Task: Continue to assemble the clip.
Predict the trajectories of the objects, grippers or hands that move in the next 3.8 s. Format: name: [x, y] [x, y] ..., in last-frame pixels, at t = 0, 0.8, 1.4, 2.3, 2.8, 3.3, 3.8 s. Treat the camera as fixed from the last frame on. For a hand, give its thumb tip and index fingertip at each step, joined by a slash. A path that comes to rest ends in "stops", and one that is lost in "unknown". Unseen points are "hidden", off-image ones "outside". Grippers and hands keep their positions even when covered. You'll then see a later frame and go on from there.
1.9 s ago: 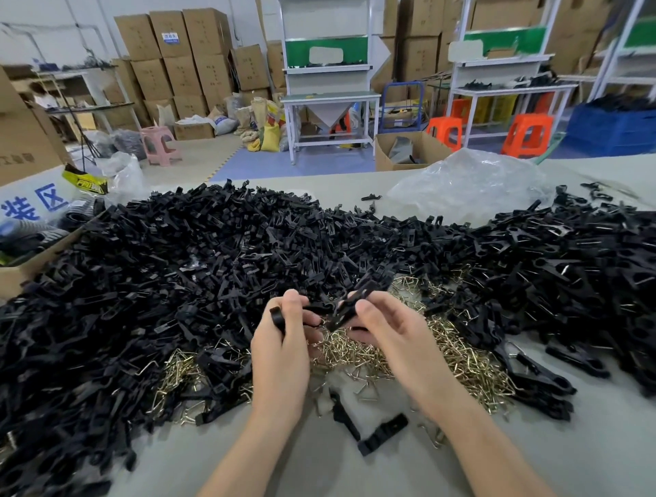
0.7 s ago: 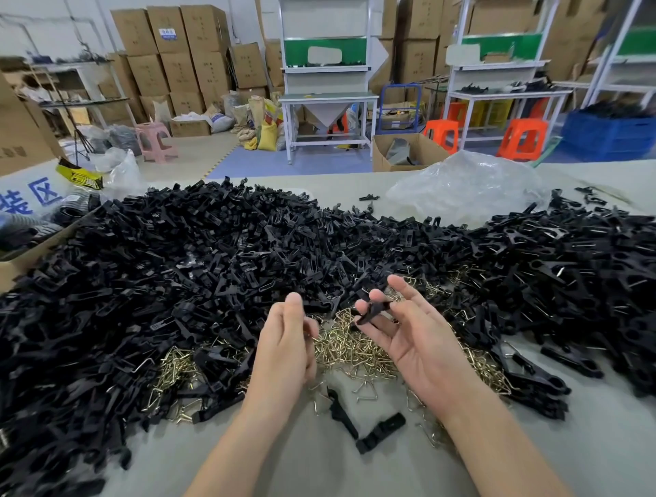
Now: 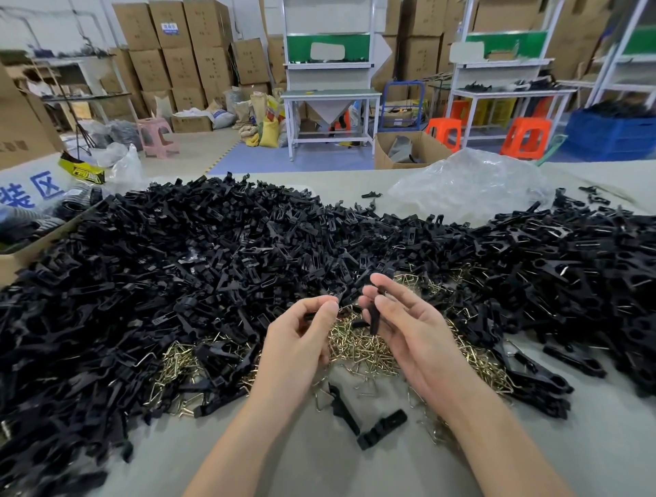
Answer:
black plastic clip: [375, 312] [355, 311] [358, 313] [379, 298] [371, 298] [368, 303] [368, 302]
black plastic clip half: [352, 293] [342, 308] [350, 315] [368, 292] [361, 293] [356, 299] [356, 298]
left hand: [331, 302]/[339, 300] [337, 317]/[347, 298] [351, 324]/[364, 308] [354, 334]/[349, 337] [339, 316]/[349, 320] [333, 309]/[344, 319] [346, 315]/[360, 307]
right hand: [378, 302]/[369, 277] [361, 310]/[358, 288] [367, 307]/[358, 289] [395, 289]/[394, 277] [389, 293]/[387, 281] [382, 296]/[377, 284] [380, 295]/[374, 286]

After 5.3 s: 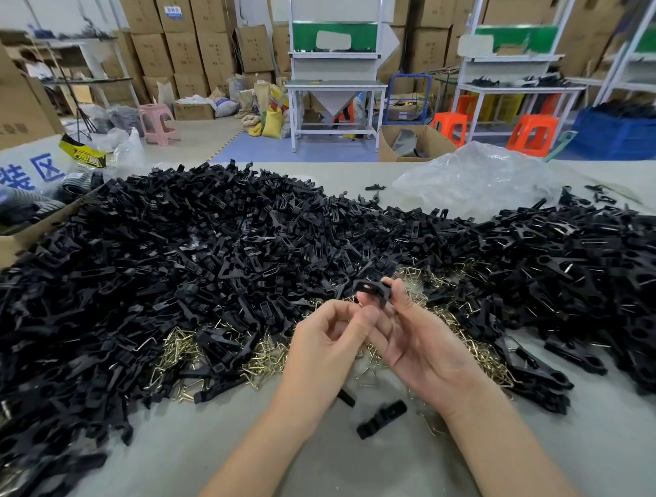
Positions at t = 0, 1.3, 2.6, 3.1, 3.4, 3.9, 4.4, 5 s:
black plastic clip: [373, 291] [365, 298] [327, 330] [320, 323] [317, 320] [326, 325] [422, 240] hidden
black plastic clip half: [367, 287] [355, 293] hidden hidden hidden hidden hidden hidden
left hand: [375, 309]/[375, 319] [358, 301]/[369, 316] [353, 299]/[369, 320] [346, 292]/[365, 312] [333, 293]/[366, 310] [345, 296]/[356, 319] [353, 305]/[359, 284] [303, 308]/[287, 284]
right hand: [390, 282]/[373, 282] [382, 297]/[372, 285] [345, 323]/[332, 327] [345, 319]/[330, 316] [348, 312]/[327, 312] [328, 343]/[314, 314] [419, 249]/[405, 243] [377, 298]/[363, 275]

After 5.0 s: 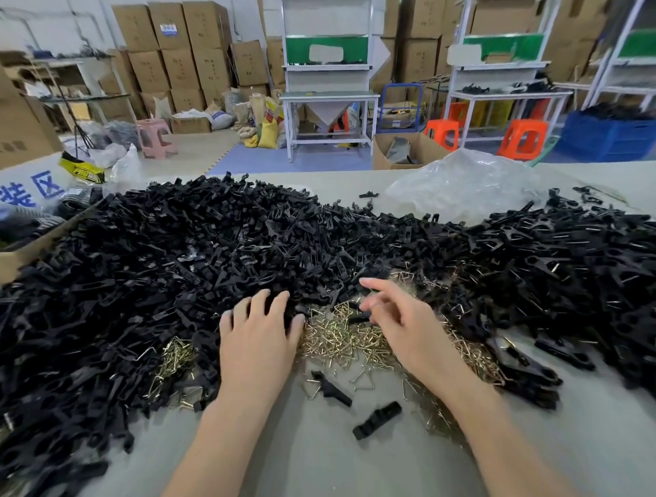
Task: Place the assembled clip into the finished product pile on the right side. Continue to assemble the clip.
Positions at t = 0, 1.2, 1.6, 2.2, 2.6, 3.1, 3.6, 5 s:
black plastic clip: hidden [369, 290] [369, 295] [353, 308] [348, 308] [379, 280] [382, 281] [359, 298]
left hand: [299, 314]/[283, 291] [346, 298]/[359, 300] [332, 298]/[341, 281] [330, 298]/[337, 294] [339, 299]/[343, 310] [354, 325]/[352, 301] [339, 322]/[337, 327] [335, 301]/[346, 308]
right hand: [371, 302]/[357, 279] [373, 287]/[359, 285] [372, 293]/[360, 287] [351, 307]/[348, 283] [348, 314]/[348, 276] [389, 288]/[389, 270] [385, 288]/[390, 272] [364, 307]/[358, 287]

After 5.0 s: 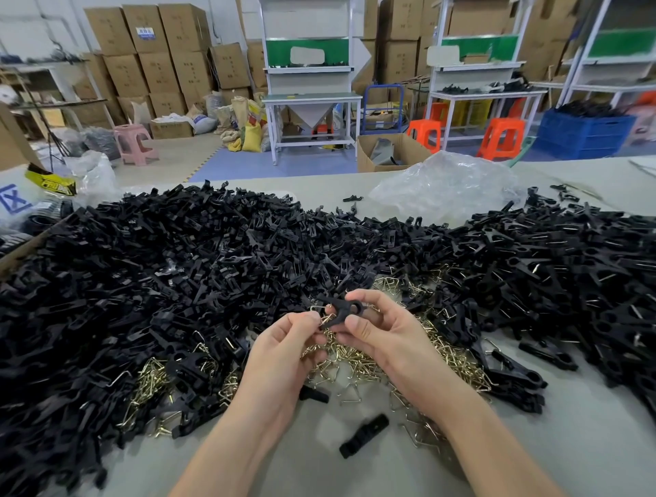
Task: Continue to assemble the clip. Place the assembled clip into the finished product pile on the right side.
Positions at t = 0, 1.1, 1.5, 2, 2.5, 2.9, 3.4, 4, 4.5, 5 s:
black plastic clip: [341, 309] [313, 345] [309, 336] [310, 338] [395, 246] hidden hidden hidden hidden hidden
brass wire spring: [325, 317] hidden hidden [328, 339] hidden hidden hidden hidden hidden hidden
black plastic clip half: hidden hidden hidden hidden hidden hidden hidden [288, 296] [265, 292] [295, 300]
left hand: [317, 314]/[328, 321] [336, 314]/[367, 332] [336, 320]/[345, 333] [327, 313]/[341, 339] [352, 337]/[349, 317] [306, 329]/[283, 304] [300, 325]/[299, 320] [270, 304]/[278, 289] [263, 299]/[267, 277] [285, 306]/[298, 290]
right hand: [346, 319]/[341, 298] [332, 339]/[311, 327] [323, 337]/[314, 297] [314, 359]/[308, 303] [392, 257]/[386, 248] [385, 281]/[381, 260] [349, 324]/[345, 298] [314, 320]/[306, 295] [310, 334]/[301, 321] [326, 314]/[305, 306]

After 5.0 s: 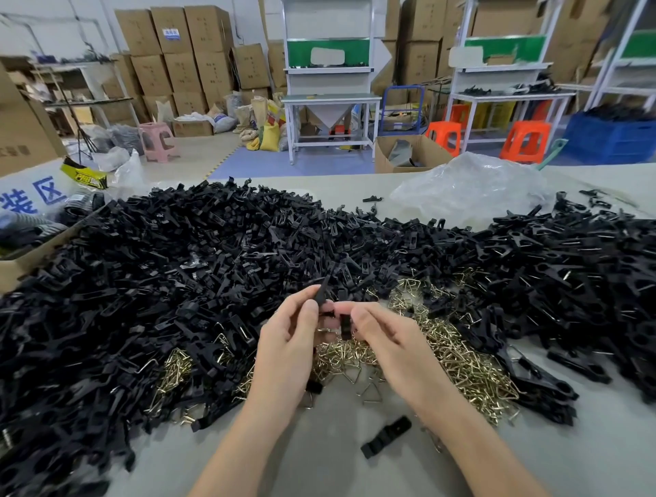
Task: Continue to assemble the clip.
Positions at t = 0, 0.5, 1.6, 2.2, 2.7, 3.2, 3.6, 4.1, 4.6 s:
black plastic clip: [345, 325] [363, 301] [361, 308] [406, 287] [396, 286] [375, 294] [363, 300] [360, 298] [356, 322]
black plastic clip half: [320, 297] [352, 300] [353, 302] hidden hidden hidden hidden hidden hidden
brass wire spring: hidden hidden hidden hidden hidden [340, 313] [344, 318] [344, 310] [347, 328]
left hand: [310, 303]/[323, 287] [337, 309]/[347, 303] [343, 314]/[354, 306] [398, 365]/[386, 328] [358, 342]/[352, 348] [326, 305]/[335, 315] [336, 319]/[348, 311] [328, 312]/[343, 295] [340, 314]/[343, 320]
right hand: [351, 312]/[330, 304] [354, 317]/[354, 290] [352, 321]/[352, 294] [402, 289]/[391, 290] [387, 294]/[389, 271] [370, 310]/[364, 291] [359, 316]/[351, 295] [354, 320]/[353, 288] [356, 334]/[351, 305]

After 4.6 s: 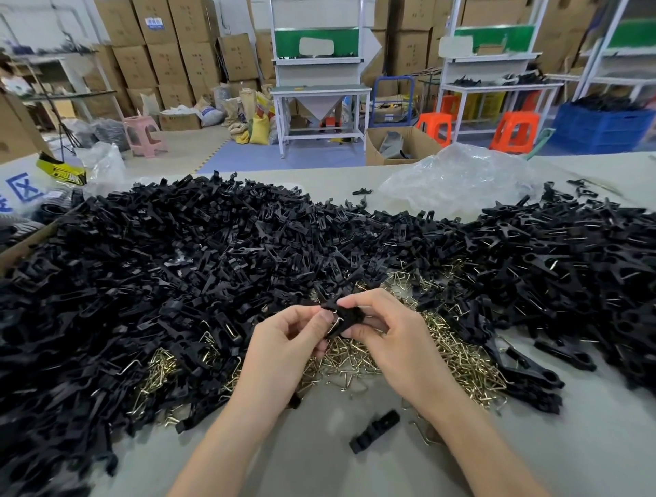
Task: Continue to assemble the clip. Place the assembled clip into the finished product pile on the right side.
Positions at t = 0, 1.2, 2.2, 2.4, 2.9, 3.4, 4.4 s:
black plastic clip: [343, 317] [323, 333] [324, 335] [331, 335] hidden hidden hidden
left hand: [326, 309]/[330, 316] [356, 334]/[355, 328] [348, 325]/[367, 341] [361, 321]/[369, 330] [318, 327]/[317, 305] [294, 326]/[289, 312] [288, 303]/[279, 281]
right hand: [343, 329]/[337, 300] [333, 347]/[312, 322] [328, 365]/[313, 316] [334, 355]/[320, 326] [409, 258]/[409, 240] [347, 325]/[337, 316] [299, 302]/[306, 291]

